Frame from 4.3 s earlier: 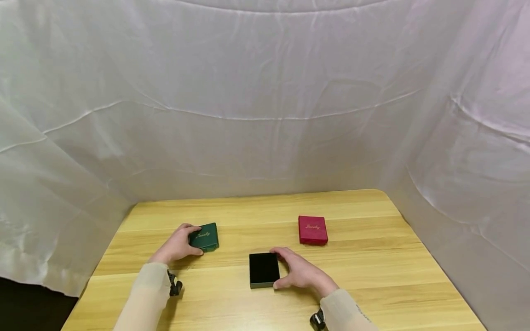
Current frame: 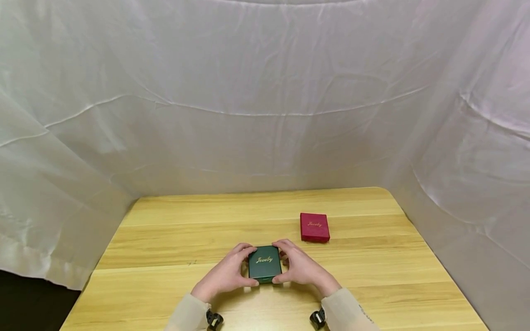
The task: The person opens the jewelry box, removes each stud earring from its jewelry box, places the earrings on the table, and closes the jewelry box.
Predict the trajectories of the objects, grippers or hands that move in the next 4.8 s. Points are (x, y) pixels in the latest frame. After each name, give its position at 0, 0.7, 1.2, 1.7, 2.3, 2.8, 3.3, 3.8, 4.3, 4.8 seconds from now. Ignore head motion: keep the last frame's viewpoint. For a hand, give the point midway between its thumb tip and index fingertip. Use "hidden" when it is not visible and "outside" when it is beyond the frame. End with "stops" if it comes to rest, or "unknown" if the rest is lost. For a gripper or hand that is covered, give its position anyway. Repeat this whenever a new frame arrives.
green jewelry box lid: (264, 262) (264, 263) (264, 264) (265, 264) (265, 265) (265, 265) (264, 265) (263, 265) (259, 263) (239, 262)
right hand: (272, 261) (272, 263) (272, 263) (272, 263) (272, 265) (272, 265) (274, 261) (274, 263) (269, 264) (249, 263)

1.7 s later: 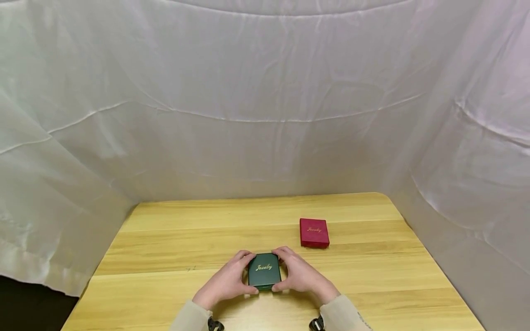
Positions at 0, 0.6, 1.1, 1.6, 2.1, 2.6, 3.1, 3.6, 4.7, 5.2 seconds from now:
green jewelry box lid: (264, 269) (264, 270) (264, 270) (264, 270) (263, 270) (258, 269) (238, 267) (222, 265) (212, 266) (212, 266)
left hand: (260, 271) (259, 274) (259, 272) (253, 266) (255, 269) (251, 267) (230, 266) (212, 264) (202, 265) (201, 264)
right hand: (272, 269) (271, 271) (272, 270) (274, 266) (274, 268) (268, 270) (249, 269) (233, 266) (223, 268) (222, 267)

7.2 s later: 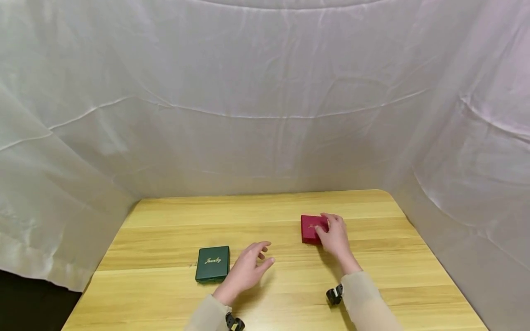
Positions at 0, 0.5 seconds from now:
left hand: (274, 250) (284, 245)

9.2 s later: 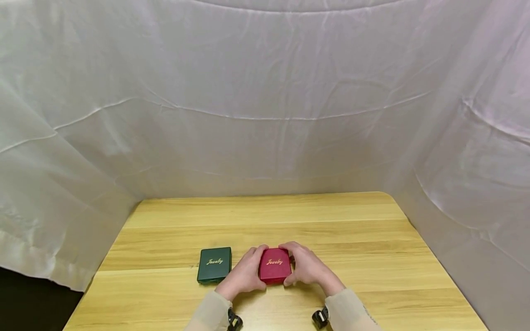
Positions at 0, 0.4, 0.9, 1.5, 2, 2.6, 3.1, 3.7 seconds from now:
red jewelry box lid: (275, 264) (275, 264) (275, 263) (275, 262) (280, 259) (291, 250) (302, 237) (308, 231)
red jewelry box base: hidden hidden hidden (274, 280) (276, 278) (277, 268) stops
right hand: (282, 264) (282, 264) (282, 263) (282, 262) (288, 259) (299, 250) (308, 238) (314, 232)

